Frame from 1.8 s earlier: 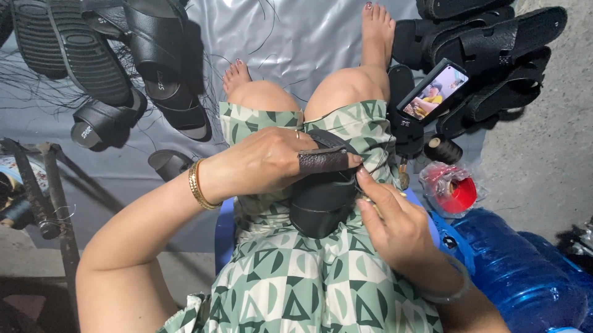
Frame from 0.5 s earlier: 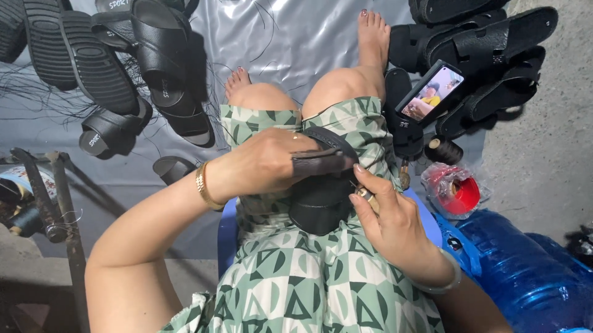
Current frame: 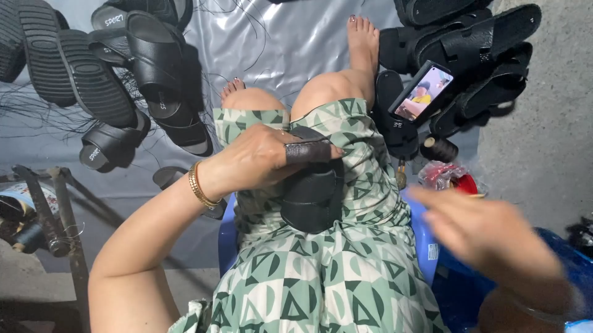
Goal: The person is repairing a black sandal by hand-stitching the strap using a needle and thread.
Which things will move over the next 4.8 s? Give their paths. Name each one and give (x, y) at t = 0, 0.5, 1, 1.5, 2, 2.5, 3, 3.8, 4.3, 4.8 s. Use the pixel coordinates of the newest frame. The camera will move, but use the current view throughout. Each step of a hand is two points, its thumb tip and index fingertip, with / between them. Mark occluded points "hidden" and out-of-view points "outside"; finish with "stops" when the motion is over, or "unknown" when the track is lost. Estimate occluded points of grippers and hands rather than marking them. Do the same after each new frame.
black slide sandal: (312, 182) (311, 182) (311, 182) (311, 182) (311, 182) (313, 181) (314, 181) (313, 179) (303, 190) (301, 185)
wooden-handled stitching awl: (378, 184) (413, 166) (520, 177) (474, 154) (429, 165) (383, 176) (381, 176) (352, 182) stops
black stitching thread: (371, 180) (353, 172) (379, 173) (376, 159) hidden hidden hidden hidden hidden hidden
left hand: (310, 158)/(317, 156) (269, 170)/(259, 169) (206, 106)/(211, 112) (173, 39)/(179, 70) (313, 187)/(267, 121) (337, 195)/(305, 129) (336, 194)/(306, 130) (337, 192)/(303, 132) (275, 213)/(275, 211) (307, 169)/(325, 163)
right hand: (431, 221)/(409, 197) (373, 172)/(360, 178) (577, 142)/(559, 162) (510, 109)/(504, 128) (383, 186)/(361, 169) (378, 183)/(347, 169) (379, 187)/(345, 170) (348, 186)/(338, 171) (357, 192)/(340, 167) (352, 190)/(340, 166)

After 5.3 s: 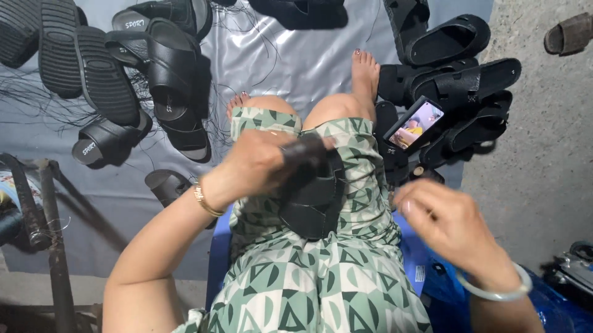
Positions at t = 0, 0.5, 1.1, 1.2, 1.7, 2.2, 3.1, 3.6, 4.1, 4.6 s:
black slide sandal: (312, 188) (316, 184) (316, 184) (316, 184) (316, 184) (319, 189) (318, 196) (316, 190) (324, 192) (315, 182)
wooden-handled stitching awl: hidden hidden (458, 155) (452, 158) (422, 178) (385, 204) (366, 209) hidden hidden hidden
black stitching thread: (366, 185) (357, 179) (376, 166) (374, 166) hidden hidden hidden hidden hidden hidden
left hand: (298, 154)/(295, 151) (285, 157)/(269, 161) (205, 73)/(198, 98) (206, 72)/(200, 96) (308, 184)/(302, 161) (325, 184)/(324, 177) (299, 173)/(301, 167) (315, 166)/(334, 170) (325, 173)/(354, 165) (291, 146)/(300, 134)
right hand: (405, 202)/(398, 202) (377, 175)/(380, 179) (478, 116)/(473, 141) (468, 119)/(466, 143) (376, 209)/(366, 185) (371, 212)/(353, 187) (359, 214)/(350, 191) (347, 204)/(350, 173) (392, 206)/(366, 173) (416, 206)/(400, 204)

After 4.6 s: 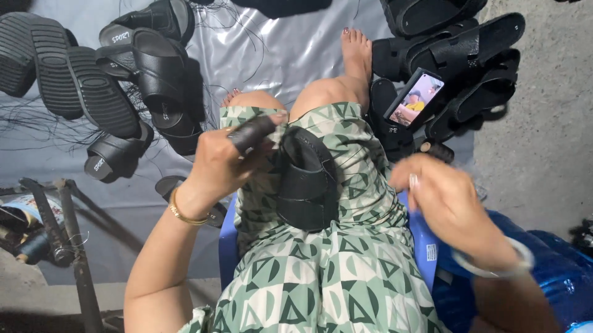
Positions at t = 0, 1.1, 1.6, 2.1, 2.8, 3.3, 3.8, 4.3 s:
left hand: (272, 144)/(278, 132) (171, 58)/(183, 83) (176, 32)/(180, 56) (323, 192)/(279, 117) (330, 189)/(293, 125) (329, 183)/(291, 125) (304, 182)/(278, 136) (288, 176)/(288, 169)
right hand: (403, 191)/(389, 190) (341, 174)/(343, 169) (324, 149)/(333, 164) (366, 182)/(341, 161) (369, 176)/(340, 161) (380, 175)/(335, 159) (348, 184)/(334, 162) (345, 182)/(329, 162)

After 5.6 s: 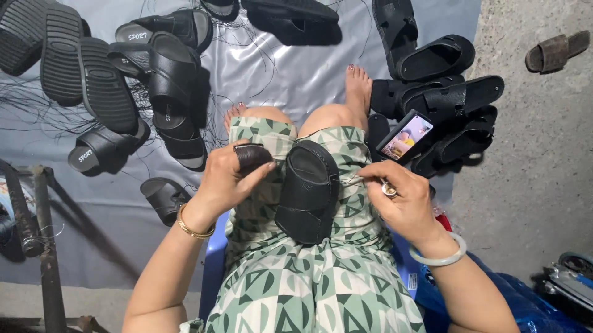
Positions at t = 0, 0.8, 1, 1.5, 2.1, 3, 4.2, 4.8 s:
black slide sandal: (308, 191) (308, 191) (308, 191) (313, 210) (307, 200) (317, 196) stops
wooden-handled stitching awl: (387, 189) (451, 167) (437, 159) (491, 196) (332, 170) (376, 208) (375, 200) (352, 199)
black stitching thread: (350, 179) (367, 173) (365, 173) hidden hidden hidden hidden hidden
left hand: (271, 164)/(269, 163) (179, 95)/(184, 117) (209, 71)/(201, 96) (345, 199)/(315, 188) (242, 181)/(221, 160) (334, 216)/(311, 159) stops
right hand: (366, 182)/(357, 179) (470, 137)/(470, 150) (445, 129)/(447, 147) (524, 152)/(505, 168) (317, 170)/(308, 157) (367, 218)/(342, 196) (375, 208)/(343, 190) (354, 207)/(337, 197)

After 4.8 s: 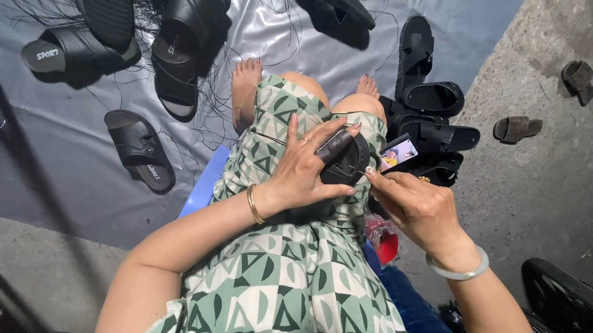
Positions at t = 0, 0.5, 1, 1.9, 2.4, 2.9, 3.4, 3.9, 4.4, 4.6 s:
black slide sandal: (340, 168) (338, 169) (346, 171) (342, 172) (348, 175) (343, 179) (330, 178) (347, 181) (333, 172) (333, 172)
wooden-handled stitching awl: (380, 180) hidden hidden (388, 187) (421, 202) (455, 218) (398, 196) (398, 194) (397, 192) (409, 199)
black stitching thread: hidden hidden (355, 170) hidden hidden (394, 195) (371, 183) (372, 180) (374, 178) (380, 175)
left hand: (354, 193)/(357, 130) (342, 187)/(335, 189) (352, 182)/(346, 188) (348, 180)/(350, 123) (351, 192)/(364, 140) (350, 176)/(374, 151) (319, 158)/(330, 145) (355, 195)/(361, 187) (324, 138)/(328, 143) (295, 63)/(290, 86)
right hand: (377, 189)/(367, 175) (379, 187)/(352, 162) (372, 188)/(366, 161) (389, 183)/(359, 165) (393, 194)/(376, 165) (425, 239)/(416, 214) (377, 189)/(375, 191) (420, 197)/(422, 173) (375, 183)/(376, 170) (426, 186)/(415, 200)

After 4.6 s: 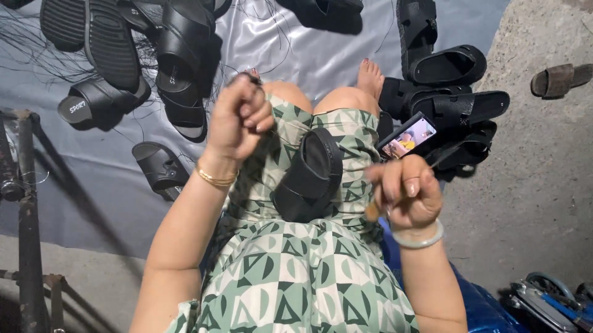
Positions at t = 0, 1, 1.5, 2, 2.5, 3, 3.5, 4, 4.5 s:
black slide sandal: (309, 176) (332, 200) (355, 217) (309, 230) (324, 219) (315, 210) (308, 184) (313, 166) (317, 161)
wooden-handled stitching awl: (394, 192) hidden hidden (348, 220) (360, 217) (335, 185) (375, 191) (358, 189) (358, 187)
left hand: (248, 79)/(249, 102) (117, 109)/(118, 89) (338, 236)/(338, 214) (260, 229)/(250, 231) (260, 220)/(242, 227) (195, 203)/(186, 201) (332, 196)/(307, 142) (331, 189)/(309, 134) (334, 184)/(310, 132)
right hand: (408, 177)/(402, 193) (332, 161)/(340, 126) (375, 221)/(379, 202) (329, 216)/(330, 199) (347, 210)/(349, 192) (323, 185)/(320, 168) (369, 202)/(359, 185) (356, 195)/(332, 176) (366, 188)/(333, 170)

